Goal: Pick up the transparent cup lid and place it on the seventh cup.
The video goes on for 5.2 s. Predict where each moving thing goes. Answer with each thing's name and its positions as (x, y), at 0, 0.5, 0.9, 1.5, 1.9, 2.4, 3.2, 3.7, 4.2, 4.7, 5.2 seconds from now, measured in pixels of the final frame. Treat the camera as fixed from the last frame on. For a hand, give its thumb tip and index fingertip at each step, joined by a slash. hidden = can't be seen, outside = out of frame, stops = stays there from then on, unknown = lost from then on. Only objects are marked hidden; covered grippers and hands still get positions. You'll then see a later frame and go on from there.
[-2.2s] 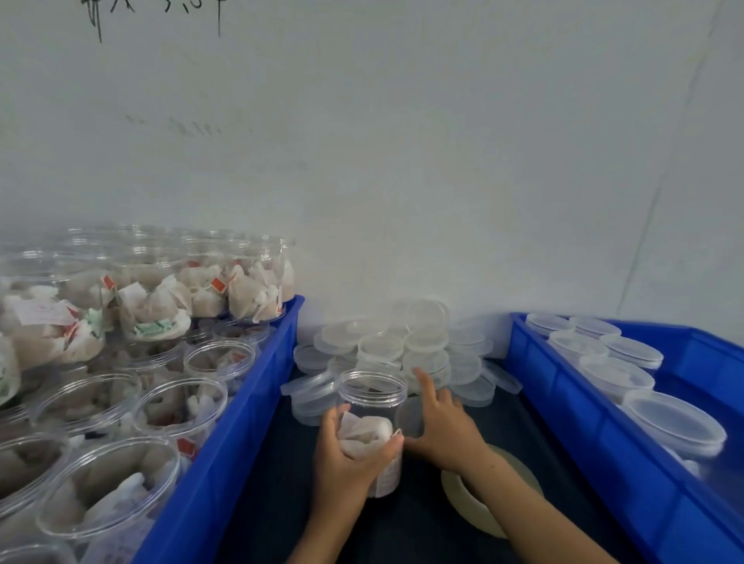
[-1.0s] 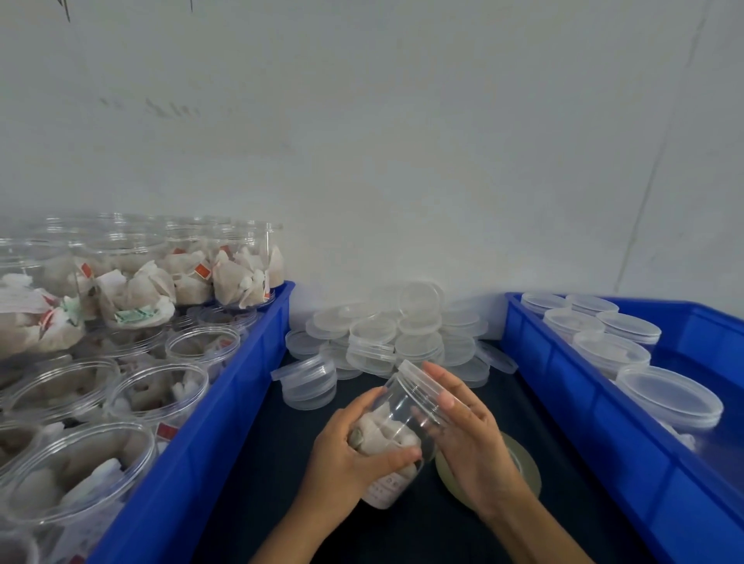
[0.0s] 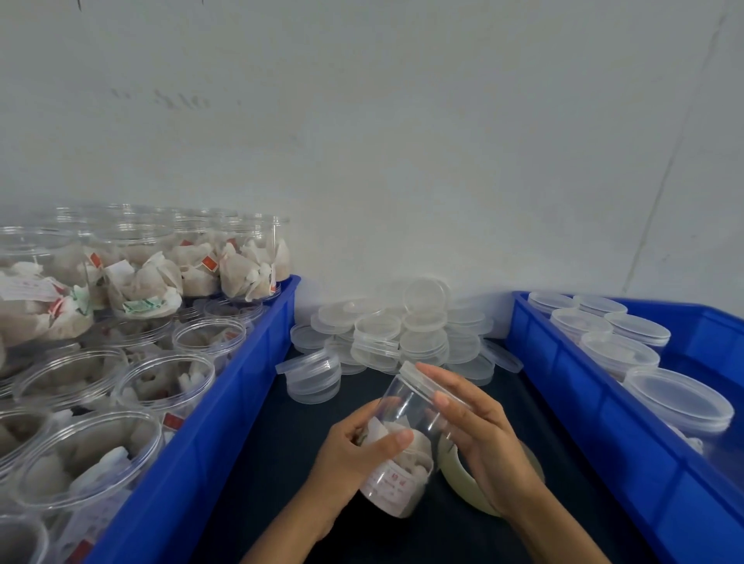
clear plastic cup with tea bags: (405, 448) (416, 440) (406, 435) (404, 429) (408, 420) (410, 433) (403, 433) (399, 428) (370, 437) (361, 431) (360, 430)
transparent cup lid: (434, 392) (462, 400) (453, 404) (453, 395) (462, 397) (459, 400) (450, 398) (446, 393) (367, 382) (356, 378) (357, 380)
roll of clear tape: (491, 472) (491, 472) (491, 472) (491, 472) (491, 472) (491, 472) (491, 472) (491, 472) (491, 472) (490, 463) (456, 449)
left hand: (415, 440)/(409, 399) (435, 447)/(375, 389) (398, 425)/(419, 426) (394, 408)/(410, 411) (409, 445)/(375, 384) (381, 402)/(423, 418) (381, 401)/(415, 424) (382, 402)/(369, 382) (409, 451)/(340, 357) (398, 443)/(327, 364) (434, 452)/(436, 429)
right hand: (430, 405)/(412, 370) (442, 398)/(432, 363) (444, 396)/(433, 357) (442, 388)/(425, 350) (452, 378)/(428, 354) (449, 402)/(431, 354) (444, 397)/(426, 352) (433, 384)/(427, 352) (416, 404)/(424, 352) (431, 475)/(459, 457) (436, 449)/(448, 447)

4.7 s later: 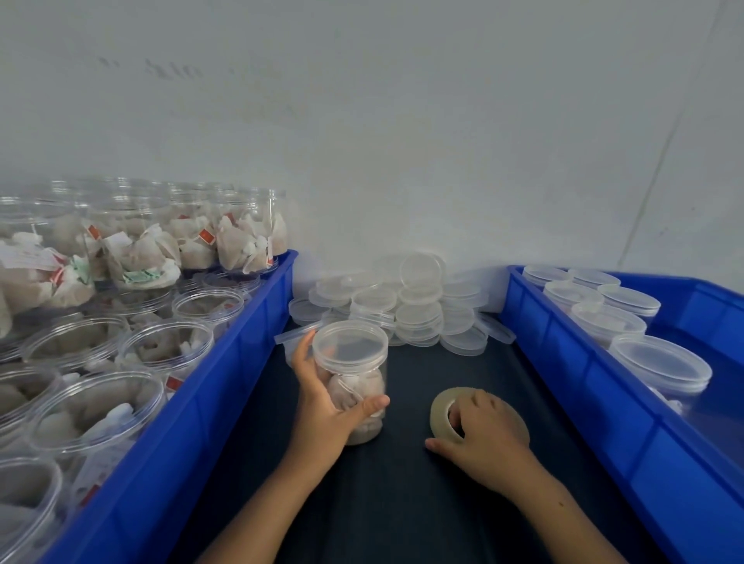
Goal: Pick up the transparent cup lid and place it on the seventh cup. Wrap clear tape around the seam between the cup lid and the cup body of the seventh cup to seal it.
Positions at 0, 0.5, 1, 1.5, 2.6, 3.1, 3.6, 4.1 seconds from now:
clear plastic cup with tea bags: (353, 391) (350, 385) (350, 385) (350, 385) (350, 385) (350, 385) (355, 390) (387, 418)
transparent cup lid: (350, 344) (349, 343) (349, 343) (349, 343) (349, 343) (349, 343) (351, 344) (388, 354)
roll of clear tape: (478, 423) (443, 407) (447, 398) (449, 399) (457, 420) (471, 386) (473, 368) (458, 363)
left hand: (390, 404)/(322, 331) (423, 411)/(426, 389) (419, 402)/(417, 386) (415, 401)/(414, 403) (410, 403)/(410, 385) (383, 368)/(381, 350) (387, 401)/(333, 325) (404, 395)/(378, 336)
right hand: (422, 435)/(450, 419) (424, 407)/(437, 408) (431, 423)/(438, 403) (434, 423)/(434, 406) (424, 424)/(427, 418) (447, 397)/(453, 411) (442, 385)/(443, 398) (441, 368)/(443, 391)

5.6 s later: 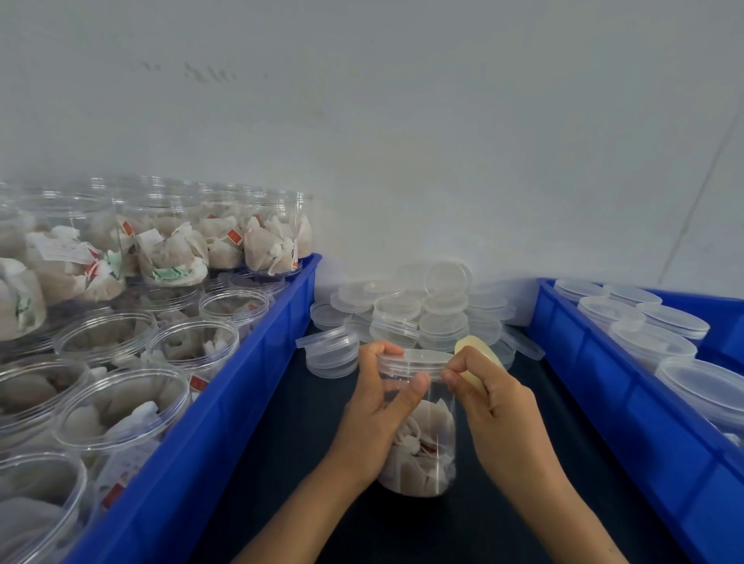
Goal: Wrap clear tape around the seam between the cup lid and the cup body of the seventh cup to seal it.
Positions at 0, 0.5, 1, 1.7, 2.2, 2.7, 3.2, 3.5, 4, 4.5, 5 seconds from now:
clear plastic cup with tea bags: (416, 430) (417, 430) (417, 430) (425, 444) (422, 434) (413, 438) (398, 436) (394, 440) (394, 440) (404, 437) (392, 435)
transparent cup lid: (415, 362) (416, 362) (414, 361) (435, 379) (422, 365) (413, 369) (402, 369) (404, 371) (410, 374) (404, 371) (398, 368)
roll of clear tape: (480, 365) (482, 363) (494, 367) (496, 400) (476, 386) (481, 394) (478, 402) (473, 391) (467, 388) (462, 386) (456, 384)
left hand: (429, 379)/(410, 356) (433, 377)/(411, 353) (431, 380)/(405, 356) (445, 400)/(420, 365) (424, 373)/(411, 327) (455, 389)/(409, 357) (430, 393)/(394, 358) (416, 395)/(387, 347) (400, 370)/(392, 352) (428, 372)/(387, 336) (438, 395)/(389, 344)
right hand: (443, 371)/(446, 395) (445, 370)/(446, 390) (445, 366)/(452, 386) (458, 400)/(453, 377) (441, 383)/(437, 336) (463, 392)/(436, 362) (469, 386)/(461, 377) (469, 394)/(436, 346) (451, 395)/(428, 356) (444, 387)/(425, 342) (448, 381)/(435, 348)

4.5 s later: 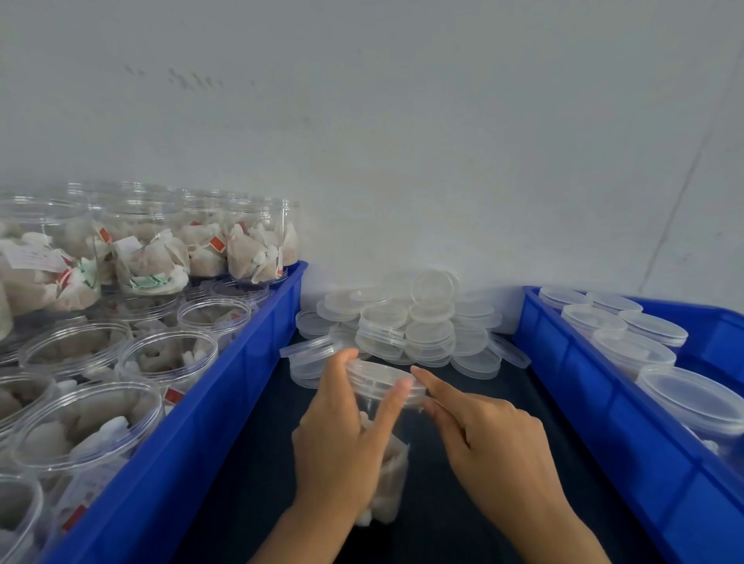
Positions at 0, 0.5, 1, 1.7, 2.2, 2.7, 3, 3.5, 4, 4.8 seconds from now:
clear plastic cup with tea bags: (384, 451) (373, 448) (380, 461) (378, 460) (379, 457) (394, 445) (396, 441) (388, 447) (377, 443) (385, 457)
transparent cup lid: (386, 381) (380, 379) (387, 385) (395, 390) (397, 388) (402, 378) (403, 377) (391, 379) (386, 378) (400, 396)
roll of clear tape: (444, 397) (439, 394) (449, 390) hidden hidden (463, 413) (460, 414) (455, 416) (450, 417) (455, 413)
left hand: (409, 383)/(370, 345) (420, 406)/(372, 354) (411, 420)/(386, 367) (398, 413)/(382, 376) (360, 366)/(379, 379) (358, 371)/(372, 384) (448, 413)/(385, 352) (444, 414)/(373, 360) (423, 412)/(375, 362) (412, 442)/(395, 377)
right hand: (427, 398)/(407, 352) (430, 392)/(419, 357) (440, 395)/(422, 354) (433, 408)/(417, 371) (433, 407)/(420, 373) (435, 401)/(428, 356) (443, 397)/(442, 350) (434, 404)/(425, 351) (446, 413)/(446, 395) (439, 418)/(424, 364)

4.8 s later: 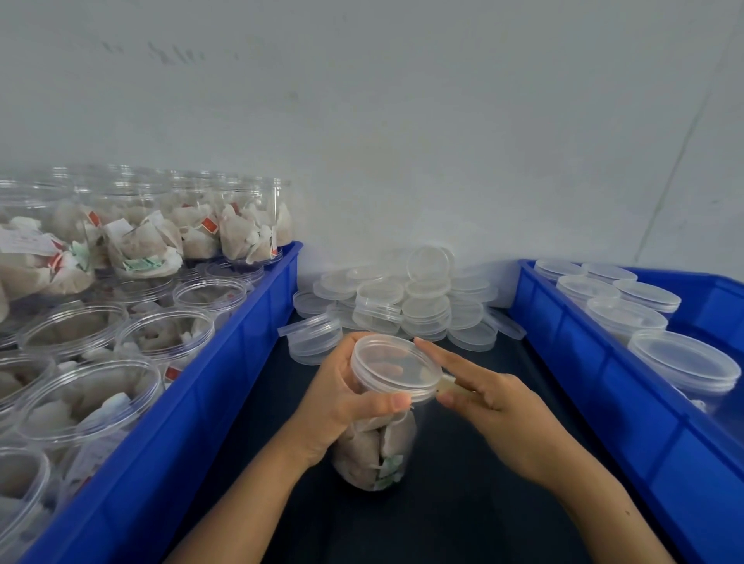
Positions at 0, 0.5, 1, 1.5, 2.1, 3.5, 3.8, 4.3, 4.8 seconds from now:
transparent cup lid: (395, 365) (397, 354) (384, 354) (382, 360) (389, 362) (384, 367) (386, 359) (381, 356) (390, 358)
roll of clear tape: (449, 379) (465, 386) (463, 377) (461, 368) (452, 382) (450, 385) (446, 378) (440, 384) (487, 364)
left hand: (406, 408)/(390, 349) (400, 369)/(377, 311) (435, 385)/(375, 323) (410, 399)/(379, 335) (400, 397)/(382, 342) (404, 404)/(390, 344) (402, 398)/(383, 337) (430, 399)/(379, 315) (422, 402)/(392, 324)
right hand: (433, 385)/(417, 333) (431, 379)/(420, 331) (429, 376)/(410, 326) (427, 379)/(411, 328) (419, 387)/(400, 339) (421, 390)/(408, 335) (415, 380)/(410, 332) (421, 382)/(412, 329) (429, 387)/(437, 368)

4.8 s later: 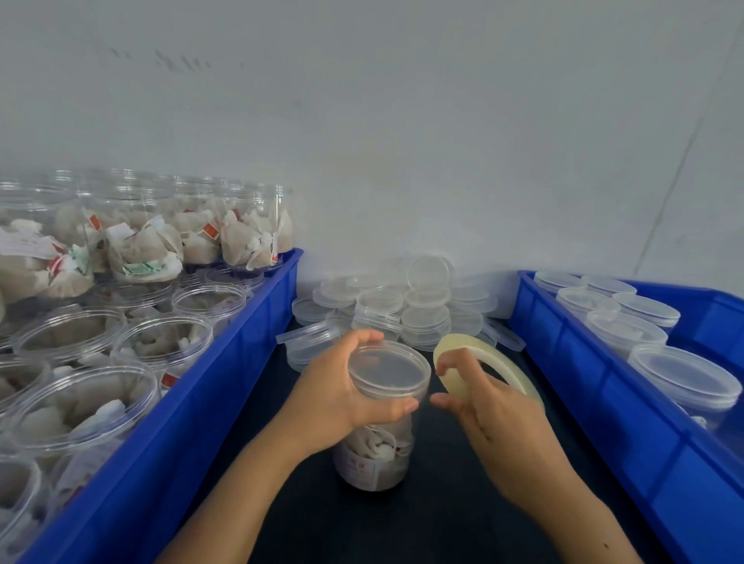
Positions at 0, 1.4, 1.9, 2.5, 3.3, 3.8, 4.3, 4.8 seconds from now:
clear plastic cup with tea bags: (379, 428) (382, 439) (383, 439) (384, 432) (390, 448) (393, 442) (392, 439) (388, 420)
transparent cup lid: (389, 369) (404, 368) (405, 367) (405, 366) (413, 377) (413, 373) (411, 370) (393, 367)
roll of clear tape: (488, 377) (488, 393) (484, 388) (485, 390) hidden hidden (482, 416) (475, 433)
left hand: (422, 415)/(392, 334) (447, 384)/(404, 333) (445, 384)/(403, 336) (440, 383)/(400, 335) (452, 392)/(418, 332) (448, 389)/(413, 340) (470, 414)/(428, 322) (432, 439)/(361, 315)
right hand: (428, 399)/(437, 380) (437, 391)/(422, 389) (445, 384)/(436, 395) (446, 385)/(431, 383) (480, 327)/(482, 347) (450, 368)/(438, 332) (433, 399)/(429, 375) (458, 373)/(435, 384)

